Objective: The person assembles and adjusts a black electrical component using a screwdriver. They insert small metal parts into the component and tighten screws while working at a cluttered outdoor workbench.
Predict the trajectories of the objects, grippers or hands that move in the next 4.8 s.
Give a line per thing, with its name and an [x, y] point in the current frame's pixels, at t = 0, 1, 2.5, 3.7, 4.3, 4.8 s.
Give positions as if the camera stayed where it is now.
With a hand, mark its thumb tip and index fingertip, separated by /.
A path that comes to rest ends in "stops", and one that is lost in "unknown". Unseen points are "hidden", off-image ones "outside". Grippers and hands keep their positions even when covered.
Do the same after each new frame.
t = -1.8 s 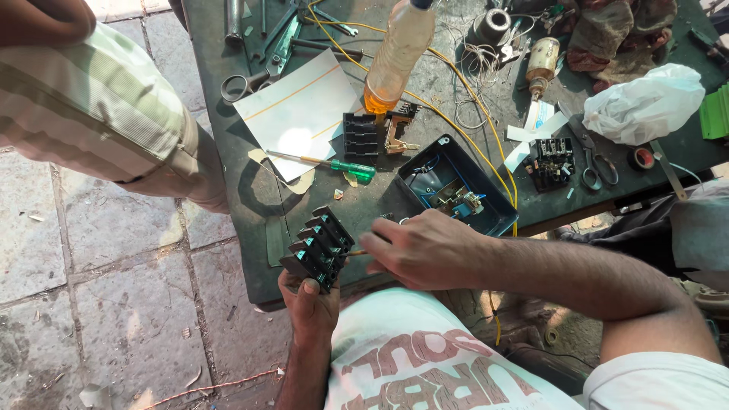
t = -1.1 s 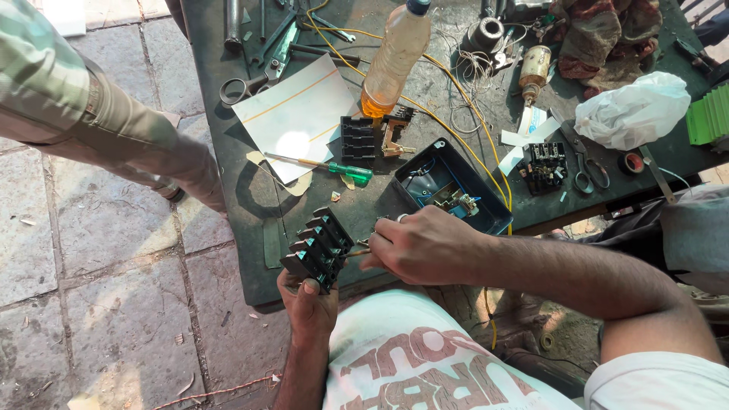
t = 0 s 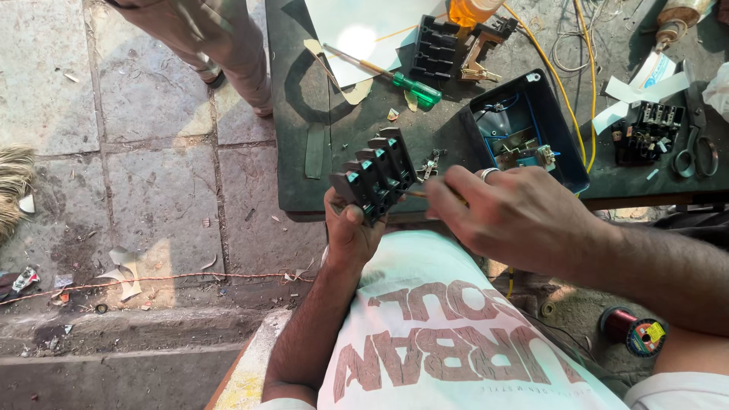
black finned electrical contact block: [375, 174] [376, 177] [375, 175] [370, 172] [361, 166] [369, 165]
small yellow-handled screwdriver: [424, 196] [422, 194] [433, 197] [419, 193] [406, 188] [408, 190]
left hand: [349, 215]/[367, 178] [350, 217]/[367, 168] [358, 209]/[369, 183] [353, 205]/[359, 176] [342, 198]/[354, 173] [352, 194]/[365, 169]
right hand: [446, 213]/[464, 199] [446, 213]/[452, 195] [432, 214]/[460, 197] [416, 210]/[446, 200] [414, 207]/[429, 188] [408, 205]/[434, 195]

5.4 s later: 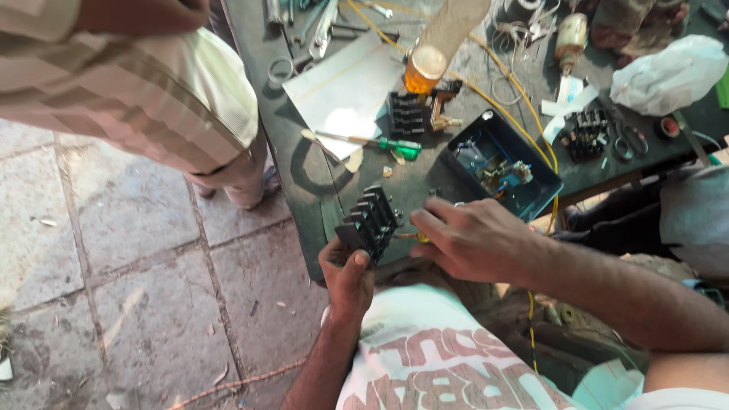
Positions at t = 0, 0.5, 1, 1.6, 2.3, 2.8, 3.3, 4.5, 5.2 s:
black finned electrical contact block: [368, 224] [370, 228] [371, 231] [371, 234] [372, 235] [377, 234] [382, 232] [458, 278] [453, 274]
left hand: [358, 256]/[366, 233] [347, 258]/[371, 231] [352, 261]/[371, 231] [360, 269]/[370, 249] [365, 266]/[371, 246] [381, 265]/[378, 251] [392, 265]/[382, 243] [426, 296]/[408, 280] [442, 304]/[409, 276]
right hand: [413, 250]/[432, 234] [423, 252]/[428, 237] [414, 255]/[442, 242] [417, 251]/[434, 238] [419, 246]/[424, 233] [419, 252]/[433, 235] [431, 248]/[447, 234] [448, 264]/[435, 247] [448, 262]/[439, 241]

